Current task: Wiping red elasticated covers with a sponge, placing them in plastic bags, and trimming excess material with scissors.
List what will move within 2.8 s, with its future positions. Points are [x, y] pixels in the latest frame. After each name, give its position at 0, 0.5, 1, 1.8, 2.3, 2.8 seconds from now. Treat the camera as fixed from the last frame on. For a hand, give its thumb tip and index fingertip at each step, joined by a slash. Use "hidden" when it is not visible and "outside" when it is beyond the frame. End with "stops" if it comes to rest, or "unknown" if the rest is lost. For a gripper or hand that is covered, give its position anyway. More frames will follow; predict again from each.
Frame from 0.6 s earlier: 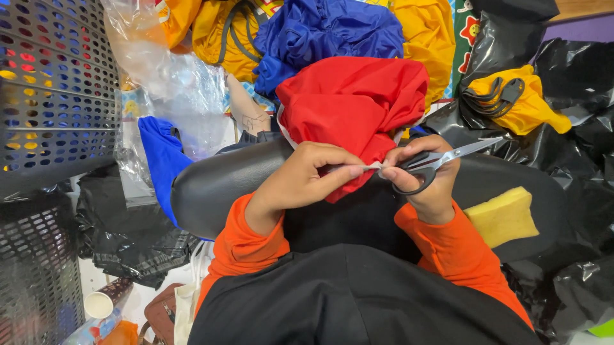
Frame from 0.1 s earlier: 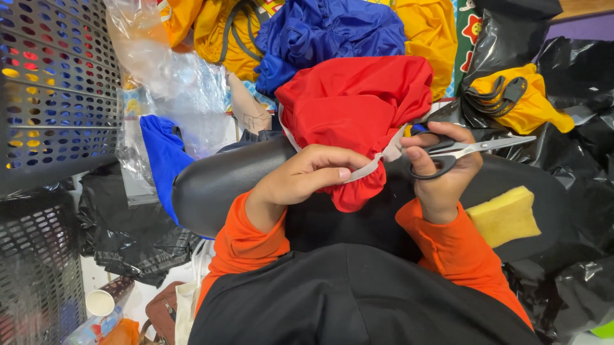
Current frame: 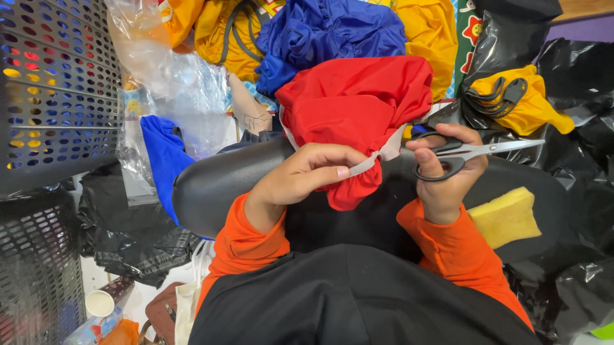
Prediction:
red elasticated cover: [354, 113] [359, 111] [357, 112] [352, 99] [354, 108] [354, 103]
black-handled scissors: [472, 151] [443, 168] [432, 176] [473, 155] [407, 180] [424, 185]
left hand: [350, 169]/[376, 167] [357, 170]/[350, 163] [366, 178]/[353, 172] [356, 160]/[339, 163] [350, 154]/[340, 155] [347, 149]/[331, 154]
right hand: [420, 148]/[445, 128] [385, 172]/[409, 138] [375, 167]/[394, 145] [430, 155]/[440, 138] [365, 171]/[388, 160] [386, 158]/[402, 159]

